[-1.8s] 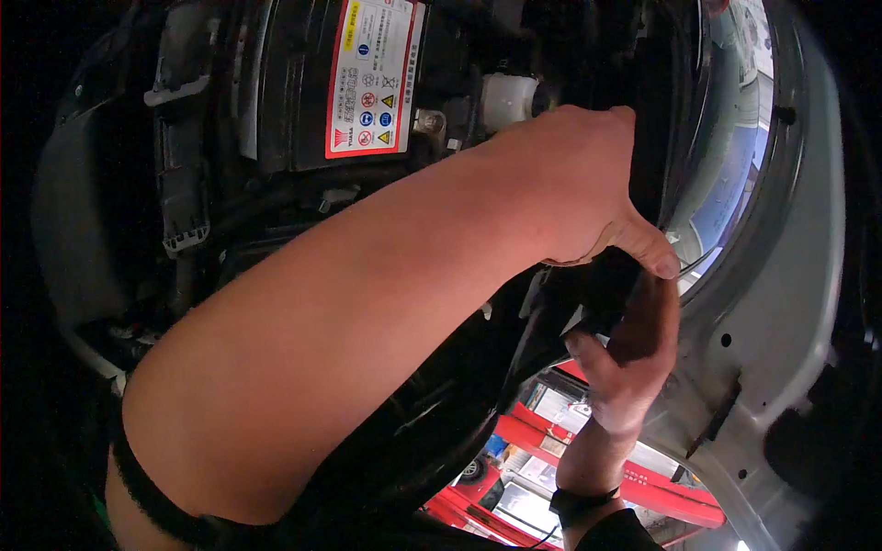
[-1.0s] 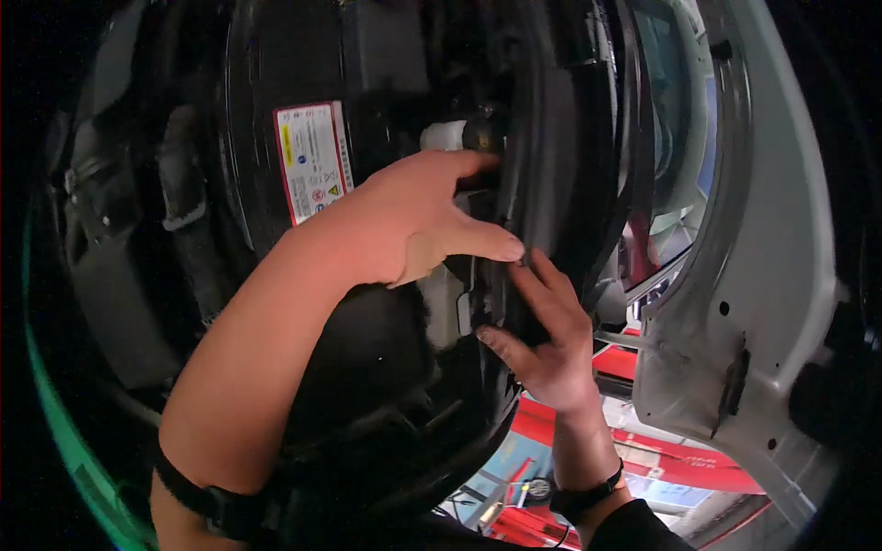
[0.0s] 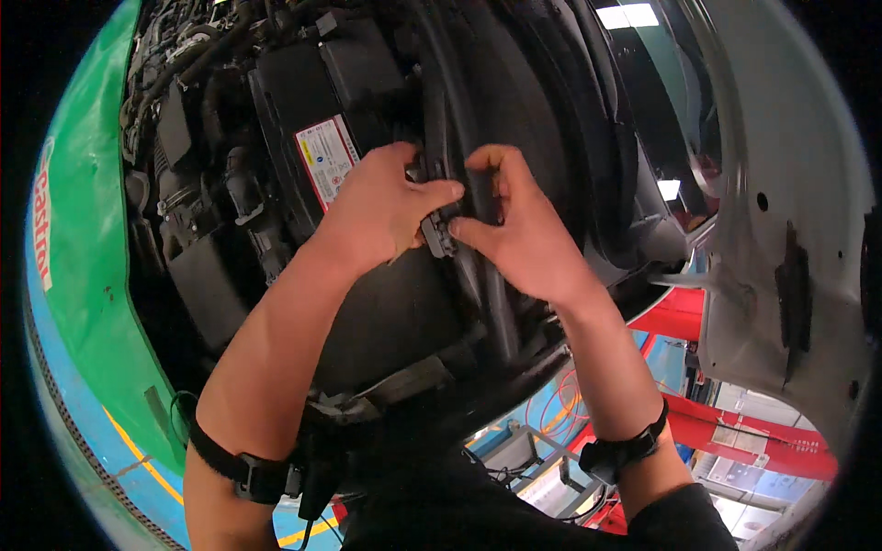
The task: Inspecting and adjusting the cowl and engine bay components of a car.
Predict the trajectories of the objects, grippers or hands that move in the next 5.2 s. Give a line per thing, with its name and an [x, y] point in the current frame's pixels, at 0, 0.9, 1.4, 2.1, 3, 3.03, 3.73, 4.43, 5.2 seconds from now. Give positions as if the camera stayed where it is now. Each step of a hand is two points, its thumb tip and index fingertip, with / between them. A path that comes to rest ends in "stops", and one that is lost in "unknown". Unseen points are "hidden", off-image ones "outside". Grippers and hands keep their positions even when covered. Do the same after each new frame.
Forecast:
black plastic cowl panel: [513, 96] [520, 111] [516, 104] [514, 119] [492, 16] [493, 12] [470, 0] outside [466, 22]
black rubber seal strip: [448, 96] [451, 95] [450, 93] [455, 124] [429, 33] [430, 33] [423, 31] [416, 28] [410, 21]
left hand: [452, 193]/[427, 182] [457, 190]/[435, 204] [460, 190]/[434, 200] [441, 202]/[427, 231] [428, 60]/[418, 61] [428, 61]/[418, 60] [428, 59]/[401, 57] [424, 56]/[400, 55] [422, 133]/[421, 110]
right hand: [460, 224]/[474, 165] [448, 224]/[476, 215] [449, 226]/[461, 209] [449, 237]/[468, 218] [432, 48]/[449, 68] [429, 47]/[450, 66] [425, 54]/[459, 57] [420, 49]/[448, 59] outside/[475, 2]

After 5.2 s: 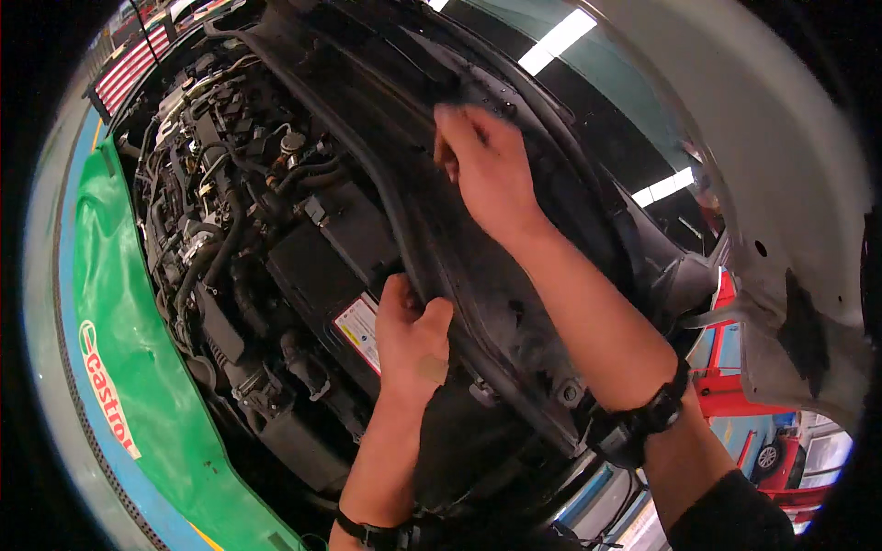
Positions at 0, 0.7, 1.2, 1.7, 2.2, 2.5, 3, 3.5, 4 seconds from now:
black plastic cowl panel: [434, 172] [454, 170] [456, 175] [450, 179] [452, 169] [460, 175] [450, 184] [463, 158] [455, 171]
black rubber seal strip: [386, 193] [380, 182] [374, 184] [378, 186] [383, 186] [387, 197] [393, 215] [397, 202] [386, 200]
left hand: [440, 299]/[431, 276] [442, 286]/[417, 276] [401, 277]/[386, 258] [421, 240]/[404, 238] [424, 227]/[412, 226] [444, 251]/[421, 236] [460, 301]/[461, 290] [489, 287]/[491, 275] [432, 315]/[428, 294]
right hand: [438, 122]/[433, 156] [508, 195]/[517, 161] [515, 193]/[522, 180] [528, 192]/[530, 163] [524, 181]/[534, 153] [529, 175]/[540, 160] [521, 173]/[532, 150] [530, 158]/[543, 147] [535, 172]/[537, 172]

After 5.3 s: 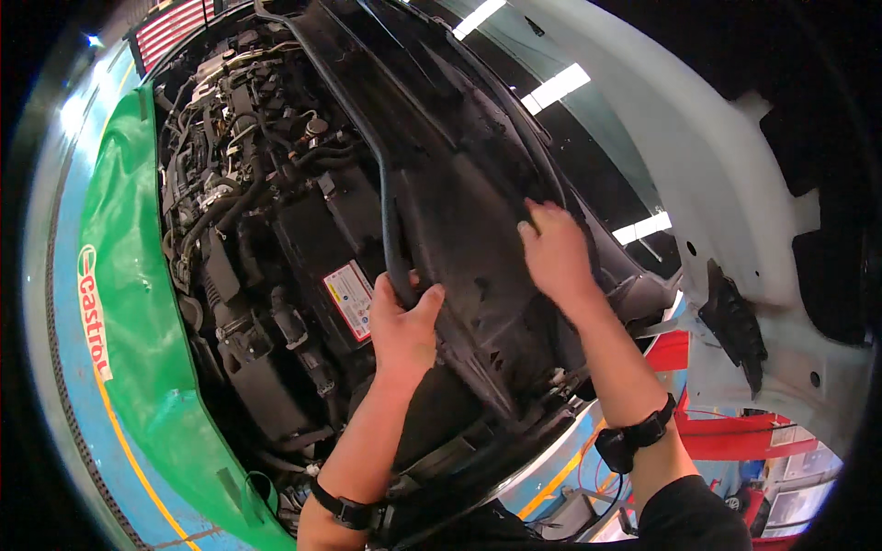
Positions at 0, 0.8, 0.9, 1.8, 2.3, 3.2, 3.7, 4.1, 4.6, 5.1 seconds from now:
black rubber seal strip: [384, 172] [390, 175] [386, 177] [401, 186] [408, 189] [411, 194] [410, 186] [424, 187] [416, 187] [416, 188]
left hand: [439, 284]/[417, 275] [447, 304]/[428, 284] [427, 309]/[419, 288] [451, 282]/[444, 235] [451, 290]/[439, 238] [452, 259]/[424, 220] [446, 265]/[420, 214] [458, 264]/[431, 205] [456, 263]/[439, 215] [460, 257]/[440, 207]

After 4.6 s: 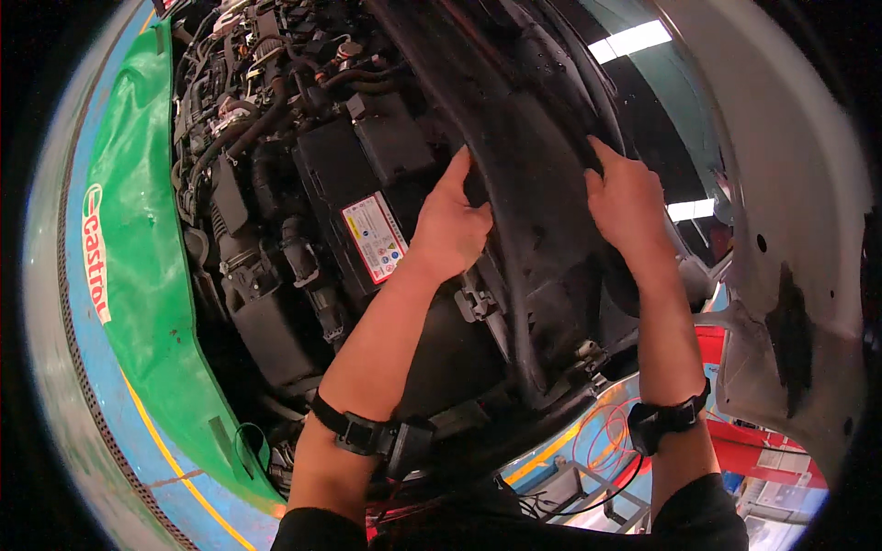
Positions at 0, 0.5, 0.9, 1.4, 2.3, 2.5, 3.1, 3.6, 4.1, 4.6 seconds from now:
black plastic cowl panel: [510, 103] [510, 104] [505, 108] [511, 109] [502, 109] [499, 110] [498, 85] [486, 92] [489, 84] [480, 77]
black rubber seal strip: [460, 117] [461, 118] [458, 121] [456, 119] [441, 110] [437, 113] [446, 102] [442, 116] [447, 119] [468, 111]
left hand: [497, 208]/[483, 151] [502, 201]/[485, 143] [504, 200]/[488, 145] [491, 202]/[480, 147] [488, 193]/[474, 140] [475, 201]/[462, 150] [476, 193]/[463, 147] [466, 189]/[476, 187] [469, 193]/[484, 184] [474, 188]/[499, 177]
right hand: [592, 174]/[594, 140] [591, 172]/[597, 144] [588, 171]/[596, 144] [586, 173]/[593, 148] [581, 204]/[580, 155] [576, 204]/[577, 156] [514, 189]/[510, 150] [458, 175]/[476, 113] [457, 169]/[477, 100] [450, 122]/[476, 94]

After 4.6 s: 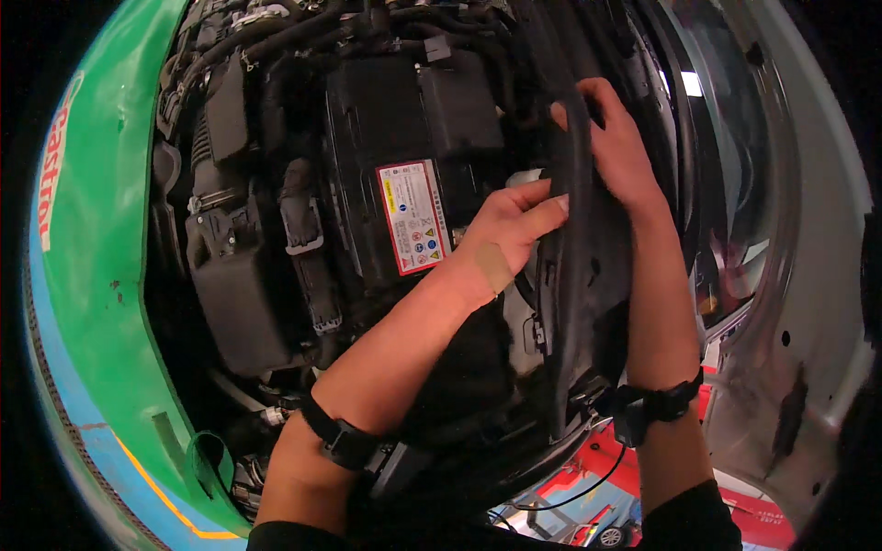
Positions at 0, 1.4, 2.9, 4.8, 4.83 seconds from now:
black plastic cowl panel: [606, 83] [596, 111] [602, 168] [605, 178] [605, 174]
black rubber seal strip: [576, 110] [566, 108] [552, 171] stops
left hand: [568, 199]/[586, 194] [569, 192]/[594, 189] [527, 309]/[557, 254] [519, 308]/[526, 277] [517, 305]/[527, 274]
right hand: [550, 113]/[573, 93] [557, 96]/[564, 95] [529, 344]/[576, 244] [534, 327]/[543, 318] [534, 327]/[544, 318]

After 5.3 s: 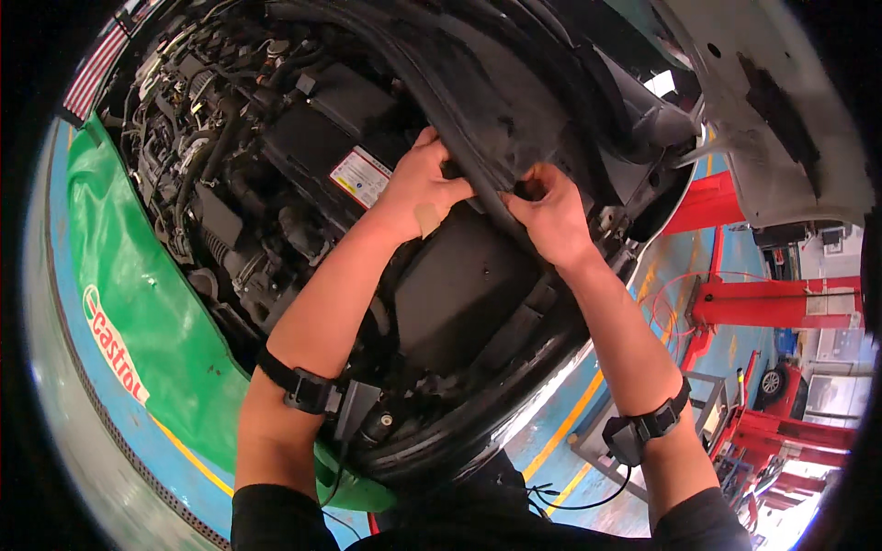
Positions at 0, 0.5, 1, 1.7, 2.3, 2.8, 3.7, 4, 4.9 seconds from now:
black plastic cowl panel: [469, 76] [471, 78] [488, 126] [487, 116] [484, 93] [472, 65] [426, 15] [409, 16] [386, 14]
black rubber seal strip: [425, 96] [425, 94] [444, 123] [429, 113] [431, 109] [407, 84] [371, 42] stops
left hand: [474, 184]/[474, 154] [466, 178]/[453, 149] [462, 160]/[459, 153] [464, 164]/[450, 154] [461, 140]/[450, 148] [465, 130]/[447, 138] [266, 244]/[228, 207] [203, 364]/[174, 350] [195, 361]/[188, 361]
right hand: [498, 198]/[518, 186] [503, 194]/[516, 179] [497, 187]/[508, 177] [490, 191]/[506, 181] [490, 185]/[501, 179] [476, 182]/[479, 174] [490, 30]/outside [480, 54]/[465, 12] [448, 121]/[454, 60]

